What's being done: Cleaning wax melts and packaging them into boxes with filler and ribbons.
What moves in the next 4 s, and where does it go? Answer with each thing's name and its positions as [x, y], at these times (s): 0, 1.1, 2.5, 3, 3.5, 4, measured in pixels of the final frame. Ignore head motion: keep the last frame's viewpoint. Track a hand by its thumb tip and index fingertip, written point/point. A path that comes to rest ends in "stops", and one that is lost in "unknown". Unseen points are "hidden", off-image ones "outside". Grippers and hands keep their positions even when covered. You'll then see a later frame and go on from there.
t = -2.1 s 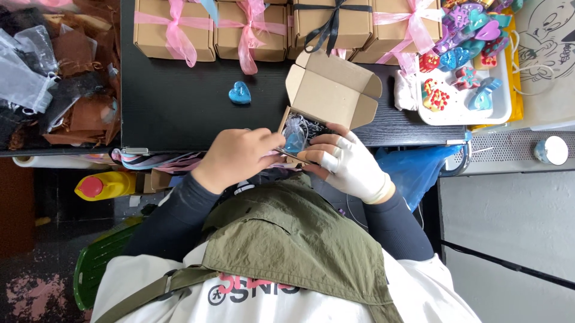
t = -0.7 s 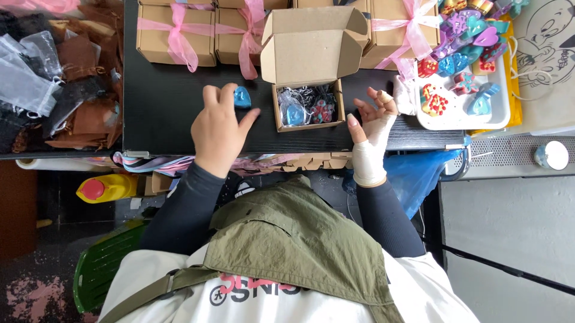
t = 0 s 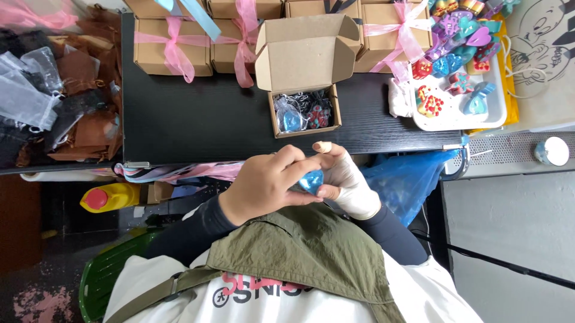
blue heart wax melt: [310, 181] [311, 185] [315, 160] [300, 148] [279, 155] [290, 172]
sheer white organza pouch: hidden [267, 166] [284, 152] [281, 144] [292, 150] [294, 176]
left hand: [319, 202]/[319, 164] [262, 162]/[250, 133] [285, 154]/[283, 154] [278, 152]/[298, 132] [280, 159]/[297, 133] [295, 164]/[307, 160]
right hand: [323, 195]/[319, 146] [312, 208]/[311, 150] [296, 186]/[331, 146] [282, 167]/[318, 149] [315, 166]/[324, 169] [310, 186]/[316, 171]

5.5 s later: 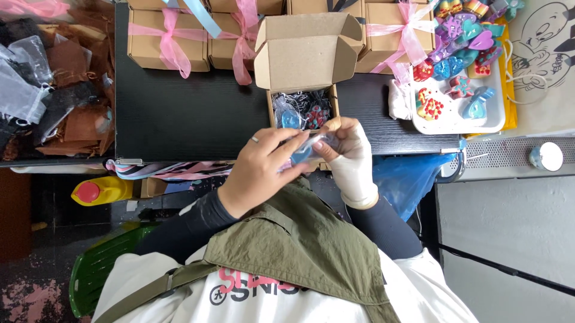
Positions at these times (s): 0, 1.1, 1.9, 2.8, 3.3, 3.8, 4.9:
small cardboard mailer box: [303, 88] [308, 95] [299, 101] [301, 98] [299, 104] [310, 129] [311, 146]
blue heart wax melt: [302, 153] [303, 114] [294, 117] [296, 118] [291, 118] [300, 135] [297, 145]
sheer white organza pouch: [306, 149] [308, 114] [301, 116] [304, 117] [294, 115] [304, 131] [301, 142]
left hand: [306, 166]/[306, 134] [301, 122]/[306, 104] [290, 131]/[298, 102] [301, 132]/[298, 113] [286, 152]/[245, 82] [298, 173]/[230, 90] [301, 182]/[280, 105]
right hand: [315, 143]/[328, 126] [317, 117]/[327, 104] [309, 154]/[329, 115] [318, 157]/[319, 155] [347, 129]/[367, 84] [330, 189]/[385, 112] [322, 183]/[380, 114]

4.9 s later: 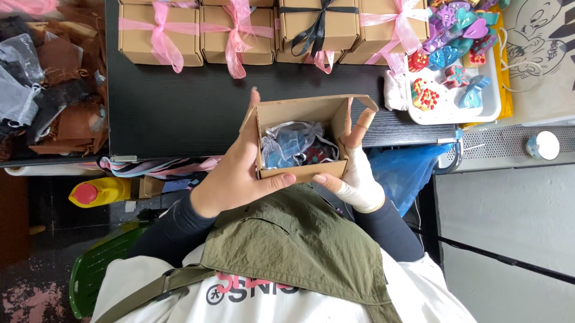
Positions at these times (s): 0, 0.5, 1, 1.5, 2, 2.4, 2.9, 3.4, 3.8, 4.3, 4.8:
small cardboard mailer box: [303, 142] [307, 156] [297, 156] [294, 160] [284, 160] [287, 160] [288, 124] [295, 98] [297, 92] stops
light blue satin ribbon: hidden hidden hidden hidden hidden hidden hidden hidden [158, 165] [146, 167] [133, 161]
left hand: [294, 179]/[270, 100] [295, 197]/[286, 132] [288, 173]/[274, 133] [284, 184]/[240, 101] [272, 172]/[240, 102] [278, 178]/[269, 161] [273, 149]/[271, 144] [155, 160]/[143, 163] [139, 162]/[122, 171] [123, 171]/[99, 166] [113, 155]/[95, 148]
right hand: [316, 179]/[374, 108] [326, 181]/[397, 116] [318, 170]/[365, 108] [314, 177]/[363, 107] [304, 173]/[343, 108] [316, 182]/[315, 163] [316, 147]/[303, 137] [294, 149]/[305, 101] [293, 133]/[308, 94] [298, 129]/[308, 97] [302, 126]/[308, 99]

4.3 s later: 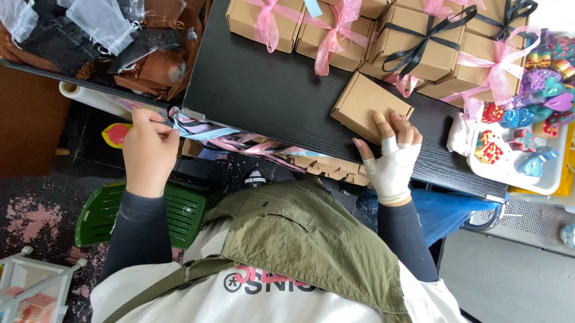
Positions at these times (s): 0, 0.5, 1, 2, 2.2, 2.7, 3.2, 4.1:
small cardboard mailer box: [370, 109] [371, 111] [371, 110] [377, 113] [377, 113] [377, 113] [377, 113] [348, 132]
light blue satin ribbon: [199, 134] [189, 125] [174, 114] [317, 173] [334, 167] [353, 163] [324, 159] [335, 186]
left hand: [178, 131]/[159, 120] [173, 114]/[160, 102] [149, 88]/[140, 88] [312, 174]/[312, 167] [312, 168]/[320, 145] [285, 144]/[275, 150] [275, 157]/[286, 161] [336, 138]/[334, 119]
right hand: [354, 142]/[378, 116] [359, 140]/[377, 117] [359, 140]/[377, 117] [328, 197]/[331, 146] [367, 182]/[378, 155] [471, 175]/[484, 152] [395, 174]/[421, 131] [369, 201]/[408, 135]

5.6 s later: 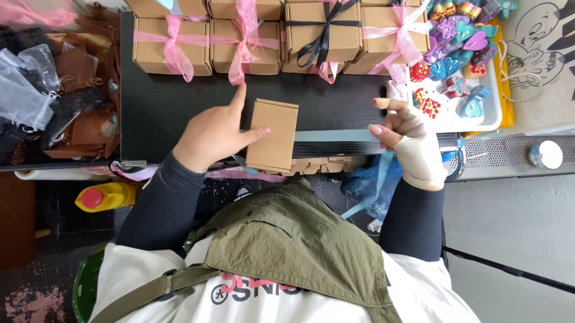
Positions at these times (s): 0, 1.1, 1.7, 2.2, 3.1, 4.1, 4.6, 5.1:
small cardboard mailer box: [272, 135] [281, 138] [275, 133] [277, 130] [287, 138] [305, 143] [310, 152] [335, 157]
light blue satin ribbon: [337, 135] [334, 133] [344, 142] [319, 133] [308, 151] [296, 158] stops
left hand: [267, 134]/[237, 81] [294, 179]/[316, 102] [300, 172]/[315, 125] [309, 146]/[314, 111] [308, 130]/[301, 94] [286, 137]/[290, 110] [278, 148]/[296, 118] [264, 144]/[273, 140]
right hand: [370, 129]/[375, 104] [371, 111]/[346, 103] [393, 154]/[391, 119] [313, 196]/[311, 190] [301, 122]/[307, 91] [331, 156]/[339, 138] [326, 165]/[357, 132] [366, 156]/[371, 131]

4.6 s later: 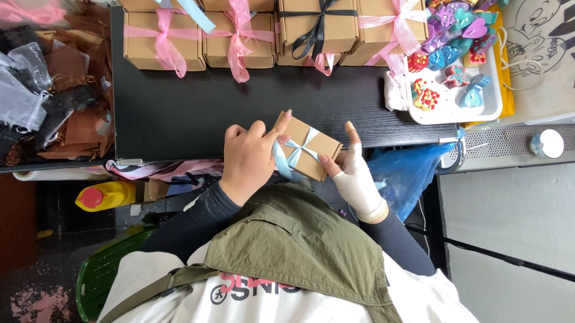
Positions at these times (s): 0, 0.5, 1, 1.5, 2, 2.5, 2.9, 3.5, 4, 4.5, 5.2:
small cardboard mailer box: [305, 147] [331, 152] [362, 138] [379, 114] [318, 144] [290, 136] [284, 129] [284, 129] [282, 127] [281, 130] [293, 126]
light blue satin ribbon: [295, 151] [290, 153] [330, 147] [354, 126] [317, 151] [290, 141] [284, 130] [299, 134] [303, 133] [279, 125] [289, 116]
left hand: [272, 144]/[290, 113] [258, 141]/[266, 136] [289, 172]/[292, 172] [310, 157]/[314, 161] [256, 124]/[286, 122] [276, 134]/[267, 112] [273, 126]/[247, 92] [285, 134]/[268, 119] [307, 170]/[306, 147] [238, 94]/[234, 74] [293, 131]/[284, 122]
right hand: [322, 160]/[353, 126] [362, 150]/[366, 125] [364, 137]/[346, 127] [356, 125]/[337, 100] [353, 147]/[395, 115] [313, 142]/[342, 97] [314, 133]/[322, 98] [317, 121]/[309, 103] [331, 119]/[313, 102] [318, 123]/[308, 104] [316, 109]/[313, 75]

